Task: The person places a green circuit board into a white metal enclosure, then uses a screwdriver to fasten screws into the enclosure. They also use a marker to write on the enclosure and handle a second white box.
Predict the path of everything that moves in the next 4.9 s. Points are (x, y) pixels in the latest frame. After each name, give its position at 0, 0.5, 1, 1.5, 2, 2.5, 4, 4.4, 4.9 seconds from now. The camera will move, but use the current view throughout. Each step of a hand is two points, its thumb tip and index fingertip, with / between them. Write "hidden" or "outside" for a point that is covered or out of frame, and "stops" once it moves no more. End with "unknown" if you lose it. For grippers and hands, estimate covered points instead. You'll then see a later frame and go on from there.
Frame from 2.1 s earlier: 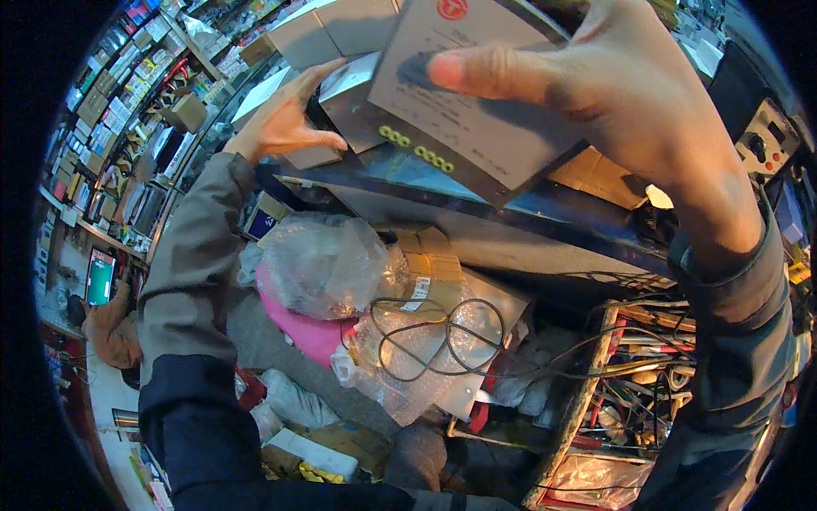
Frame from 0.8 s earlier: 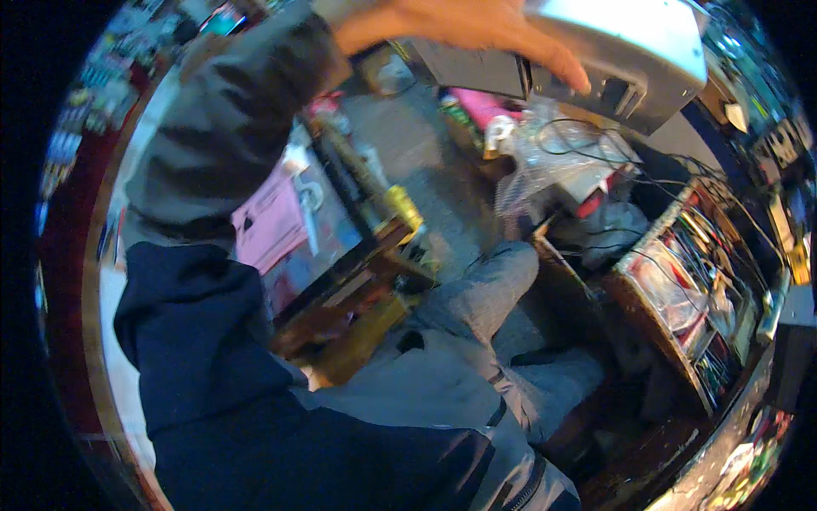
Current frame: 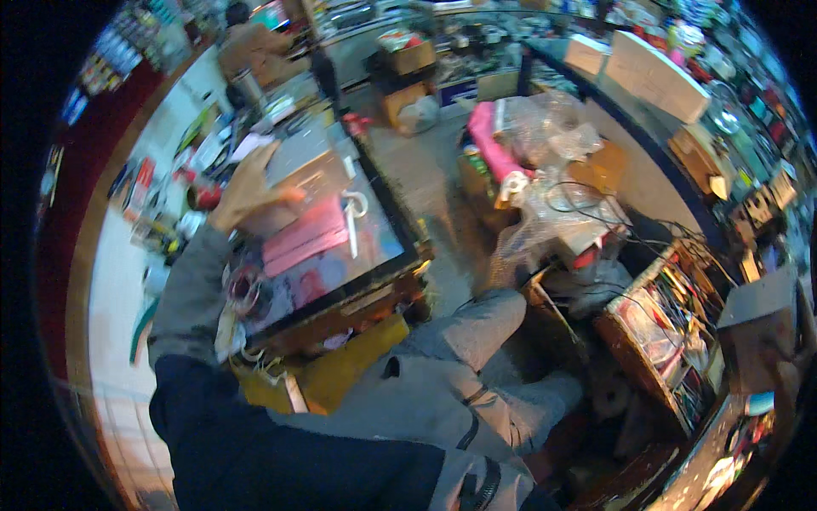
grey metal power supply with green terminals: (758, 330) (783, 390) (714, 509) outside (701, 508) hidden hidden hidden (688, 507)
long grey metal enclosure: (294, 176) (303, 201) hidden hidden hidden (288, 205) (288, 205) hidden hidden
left hand: (295, 198)/(274, 142) (286, 210)/(278, 156) outside (650, 481)/(679, 484) outside/(700, 481) (618, 497)/(668, 464) (586, 460)/(603, 440) (589, 479)/(614, 463) outside/(698, 480)

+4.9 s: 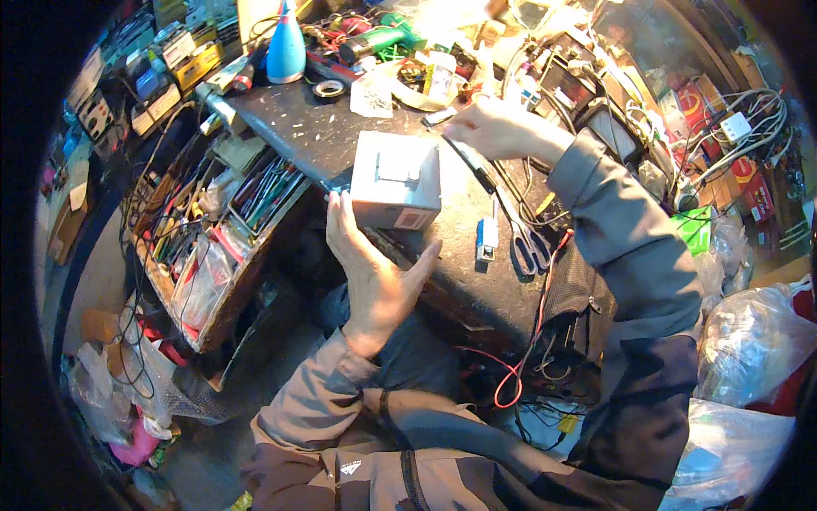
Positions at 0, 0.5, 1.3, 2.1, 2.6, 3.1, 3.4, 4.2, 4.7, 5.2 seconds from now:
grey metal power supply with green terminals: (397, 179) (408, 177) (420, 175) (415, 172) (418, 171) (425, 172) (427, 173) (418, 173) (424, 168) (427, 167)
black and green screwdriver: hidden hidden (541, 67) (503, 116) (470, 115) (465, 108) (462, 117) (481, 132) (473, 119) (472, 121)
left hand: (429, 244)/(341, 196) (422, 223)/(341, 156) (414, 230)/(375, 137) (415, 229)/(397, 171) (419, 215)/(412, 180) (418, 192)/(422, 184) (422, 190)/(424, 179) (430, 223)/(391, 137) (426, 218)/(406, 131) (425, 216)/(403, 128)
right hand: (442, 127)/(460, 133) (462, 144)/(483, 159) (517, 97)/(506, 106) (469, 147)/(459, 144) (445, 157)/(440, 149) (394, 15)/outside (429, 5)/(453, 24) (481, 45)/(533, 102) outside/(512, 51) outside/(514, 7)

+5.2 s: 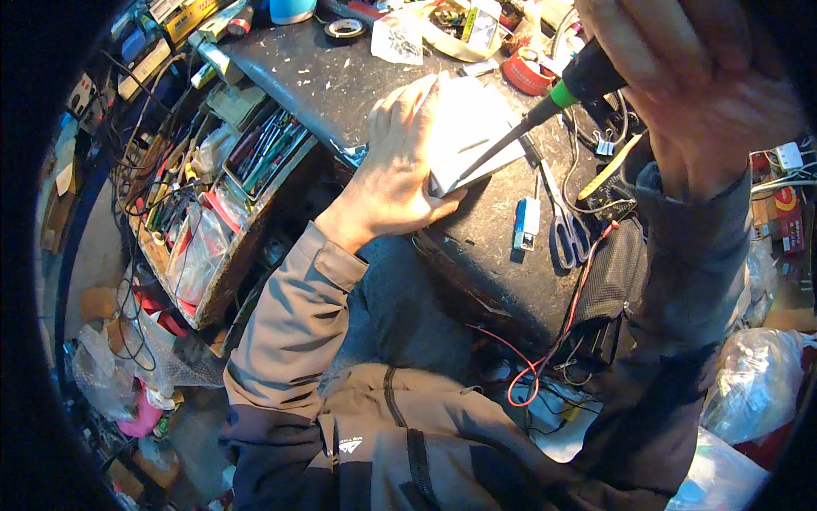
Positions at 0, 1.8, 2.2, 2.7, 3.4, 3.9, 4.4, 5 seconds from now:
grey metal power supply with green terminals: (470, 134) (471, 121) (470, 130) (463, 133) (479, 151) (485, 150) stops
black and green screwdriver: (562, 95) (600, 98) (564, 85) (608, 102) (653, 284) (644, 306) (653, 290) (651, 313)
left hand: (459, 189)/(442, 81) (464, 178)/(451, 72) (462, 186)/(451, 86) (473, 183)/(417, 69) (488, 196)/(450, 106) (490, 197)/(454, 106) (490, 197)/(441, 93) (500, 213)/(450, 95)

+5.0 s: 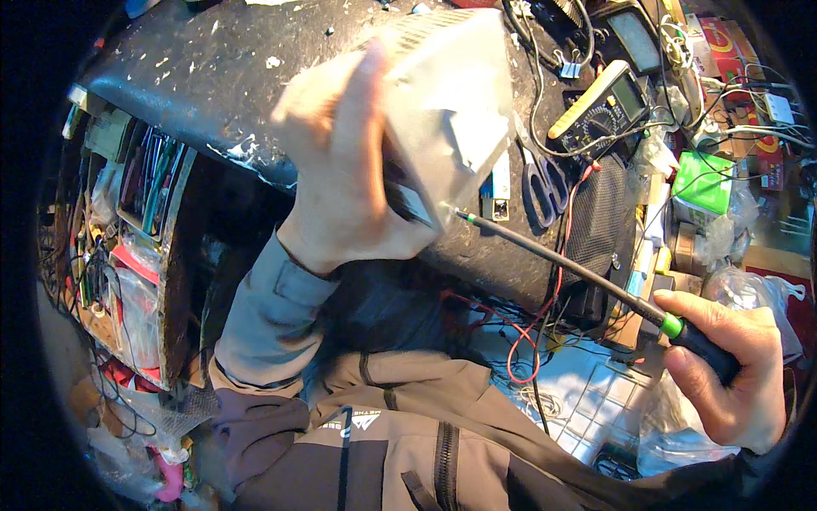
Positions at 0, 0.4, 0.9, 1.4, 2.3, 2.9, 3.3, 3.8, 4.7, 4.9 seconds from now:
grey metal power supply with green terminals: (440, 112) (427, 109) (426, 112) (392, 103) (462, 181) (481, 206) (468, 170) (443, 123) (472, 131) (472, 131)
black and green screwdriver: (671, 326) (673, 328) (675, 326) (728, 281) hidden outside outside outside outside outside
left hand: (463, 186)/(363, 32) (464, 194)/(360, 26) (463, 183)/(364, 27) (436, 165)/(319, 18) (440, 166)/(442, 72) (472, 118)/(434, 82) (463, 126)/(439, 94) (423, 161)/(389, 137) (243, 42)/(284, 37) (395, 23)/(406, 10)
right hand: (667, 359)/(664, 295) (671, 373)/(668, 312) (684, 353)/(685, 294) (742, 339)/(800, 188) unknown

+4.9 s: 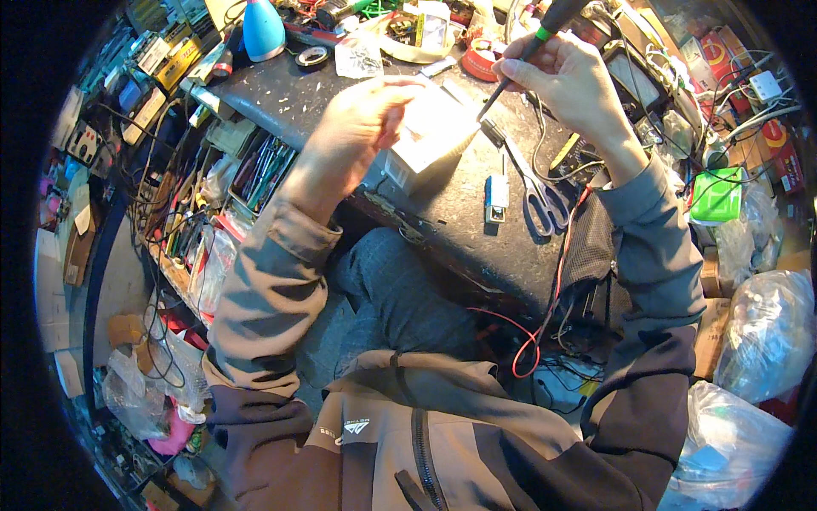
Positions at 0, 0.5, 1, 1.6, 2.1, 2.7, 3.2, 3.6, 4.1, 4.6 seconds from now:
grey metal power supply with green terminals: (428, 134) (428, 134) (446, 134) (439, 139) (432, 142) (427, 150) (426, 147) (425, 147) (417, 133) (417, 133)
black and green screwdriver: (543, 34) (533, 44) (518, 28) (524, 36) (512, 34) (514, 29) (521, 31) (535, 40) outside outside
left hand: (408, 93)/(419, 86) (488, 116)/(484, 116) (473, 107)/(469, 110) (485, 110)/(484, 96) (510, 107)/(471, 95) (495, 103)/(488, 92) (466, 127)/(463, 118) (468, 125)/(461, 119) (478, 112)/(469, 103) (307, 97)/(321, 105)
right hand: (501, 63)/(501, 52) outside/(511, 3) outside (548, 0)/outside (470, 52)/(490, 48) (471, 72)/(477, 54) (488, 68)/(485, 44) (498, 69)/(497, 49) (529, 3)/outside (376, 24)/(373, 4)

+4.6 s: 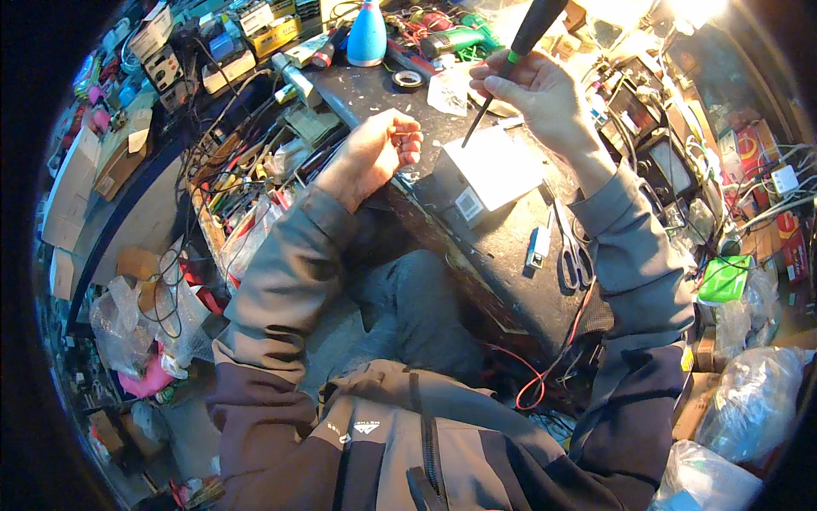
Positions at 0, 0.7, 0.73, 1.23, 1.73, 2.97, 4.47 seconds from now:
black and green screwdriver: (513, 57) (504, 67) (503, 65) (485, 60) (465, 64) (512, 58) (480, 60)
left hand: (405, 115)/(414, 126) (471, 124)/(468, 119) (475, 126)/(471, 121) (487, 183)/(438, 143) (498, 200)/(450, 158) (500, 208)/(449, 151) (472, 129)/(473, 110)
right hand: (488, 76)/(488, 57) (477, 87)/(472, 71) (477, 82)/(472, 66) outside outside outside (499, 14)/outside

